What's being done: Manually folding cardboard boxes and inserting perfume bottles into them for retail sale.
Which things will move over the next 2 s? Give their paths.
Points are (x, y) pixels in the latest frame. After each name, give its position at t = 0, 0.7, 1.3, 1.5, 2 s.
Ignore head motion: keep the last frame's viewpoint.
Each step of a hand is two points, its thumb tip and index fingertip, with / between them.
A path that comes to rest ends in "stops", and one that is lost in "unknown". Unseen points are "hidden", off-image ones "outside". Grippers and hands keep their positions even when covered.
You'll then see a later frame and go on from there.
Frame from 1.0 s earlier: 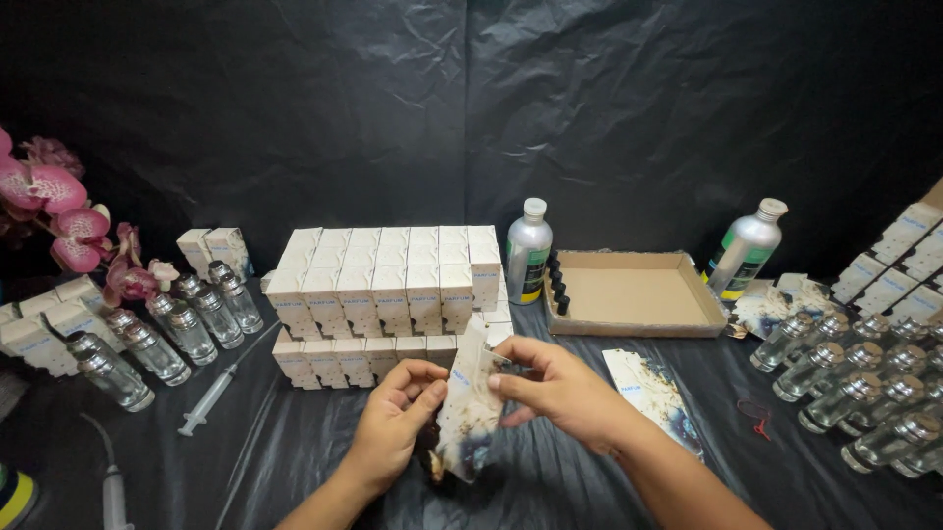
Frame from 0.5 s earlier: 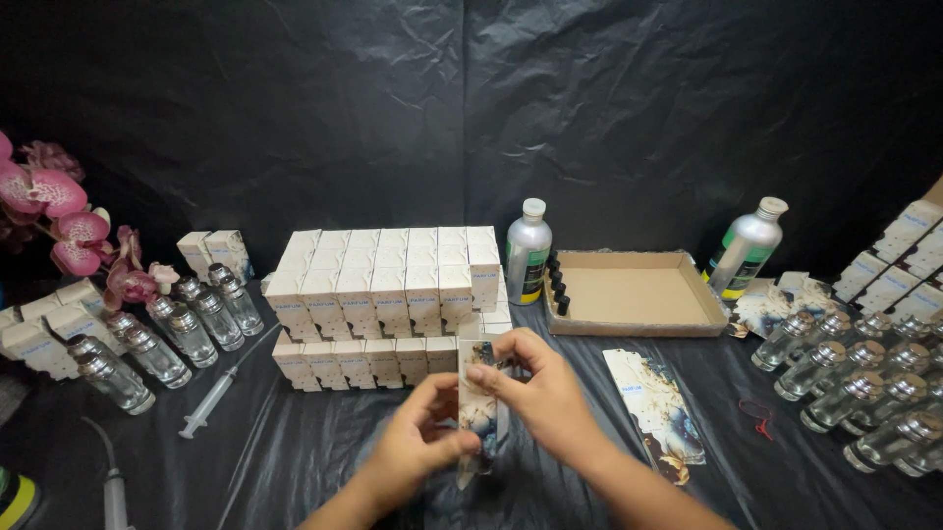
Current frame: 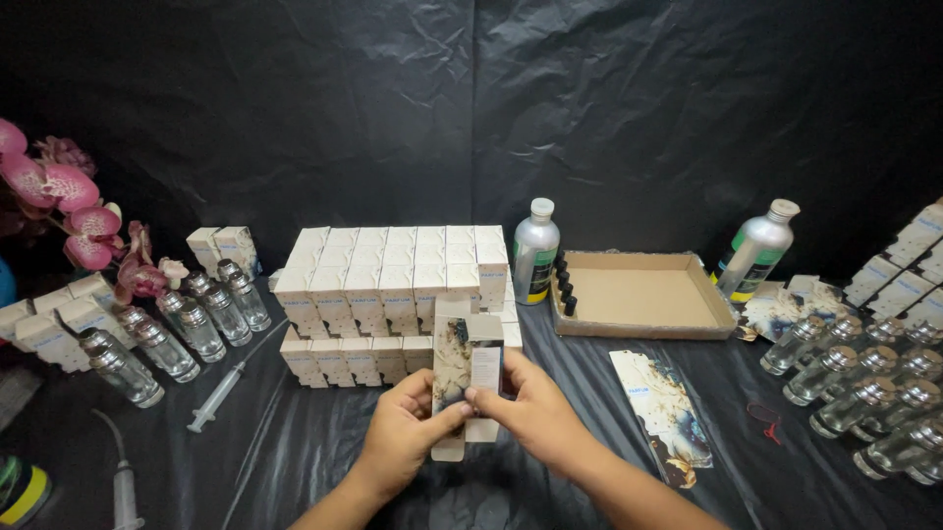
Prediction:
marble-patterned perfume carton: (469, 377) (478, 379) (474, 376) (486, 388) (480, 381)
left hand: (470, 407)/(463, 389) (479, 417)/(483, 406) (476, 413)/(483, 401) (486, 426)/(493, 410) (478, 420)/(486, 400)
right hand: (471, 392)/(464, 362) (480, 393)/(465, 375) (476, 400)/(462, 386) (491, 377)/(486, 362) (478, 388)/(466, 373)

